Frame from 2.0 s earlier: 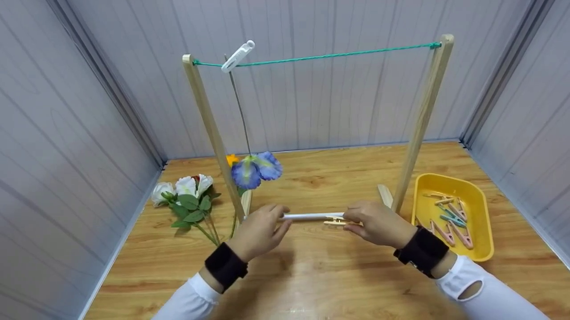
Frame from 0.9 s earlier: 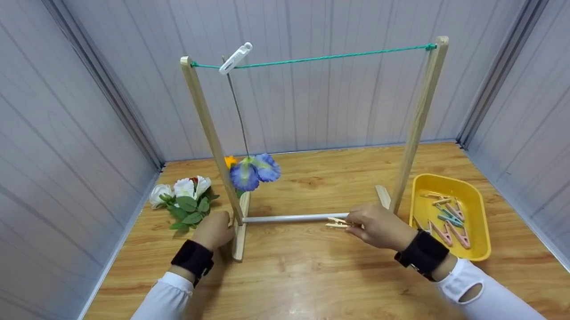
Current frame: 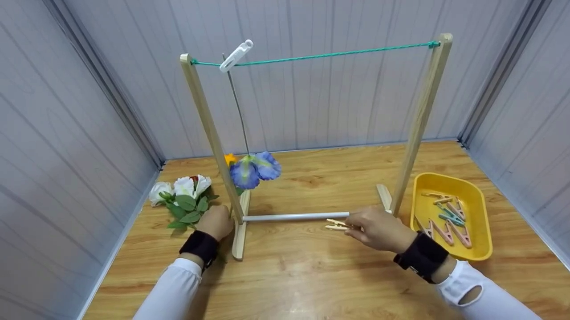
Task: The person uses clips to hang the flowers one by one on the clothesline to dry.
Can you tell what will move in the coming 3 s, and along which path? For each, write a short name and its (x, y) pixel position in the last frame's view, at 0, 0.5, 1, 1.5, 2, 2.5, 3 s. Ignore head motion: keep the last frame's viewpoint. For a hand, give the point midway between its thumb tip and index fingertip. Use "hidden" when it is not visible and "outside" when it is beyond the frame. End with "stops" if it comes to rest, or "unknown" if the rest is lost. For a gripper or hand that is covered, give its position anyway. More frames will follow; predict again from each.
orange rose: (237, 190) (233, 190) (229, 191) (223, 190) (217, 186) (204, 179) hidden
left hand: (225, 220) (224, 217) (219, 204) (218, 205) (216, 200) (196, 174) unknown

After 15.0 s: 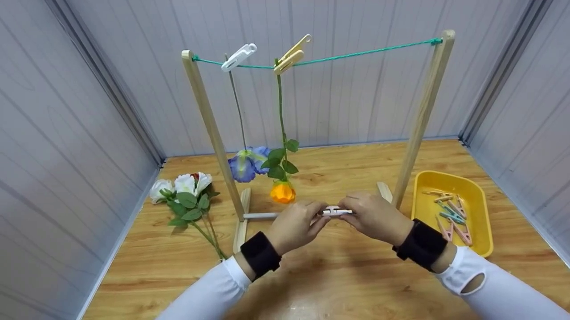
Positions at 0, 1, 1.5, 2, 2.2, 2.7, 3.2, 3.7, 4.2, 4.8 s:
pale pink clothespin: (335, 212) (343, 210) (345, 211) (345, 215) stops
red rose: (199, 204) (199, 204) (199, 204) (199, 204) (199, 204) (201, 203) (201, 204) (196, 202) (193, 198) (189, 192)
white open-petaled flower: (191, 183) (191, 183) (191, 183) (191, 183) (191, 183) (191, 183) (191, 183) (187, 184) (186, 183) (177, 188)
left hand: (326, 212) (266, 199) (230, 208) (219, 229) (219, 232) (217, 240) (217, 243) (217, 229) (225, 211) (202, 185)
right hand: (336, 212) (348, 214) (350, 216) (351, 219) stops

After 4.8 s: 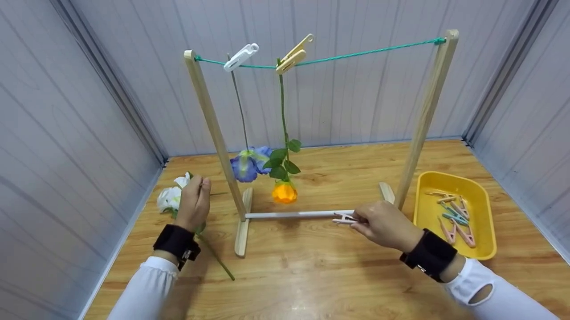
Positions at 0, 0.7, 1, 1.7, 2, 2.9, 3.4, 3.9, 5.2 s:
pale pink clothespin: (345, 219) (345, 219) (343, 219) (344, 219) (344, 220) (343, 220) (344, 220) (342, 220) (353, 187)
red rose: (191, 192) (193, 187) (193, 187) (205, 182) (210, 174) (208, 162) (206, 162) (203, 162) (212, 174)
white open-petaled flower: (179, 188) (174, 186) (172, 188) (191, 188) (191, 178) (210, 186) (202, 186) (191, 185) (191, 185)
left hand: (204, 184) (204, 187) (202, 200) (204, 186) (206, 186) (199, 178) unknown
right hand: (351, 223) (351, 224) (350, 224) (349, 224) (349, 224) (349, 225) (348, 225) (348, 225) (358, 193)

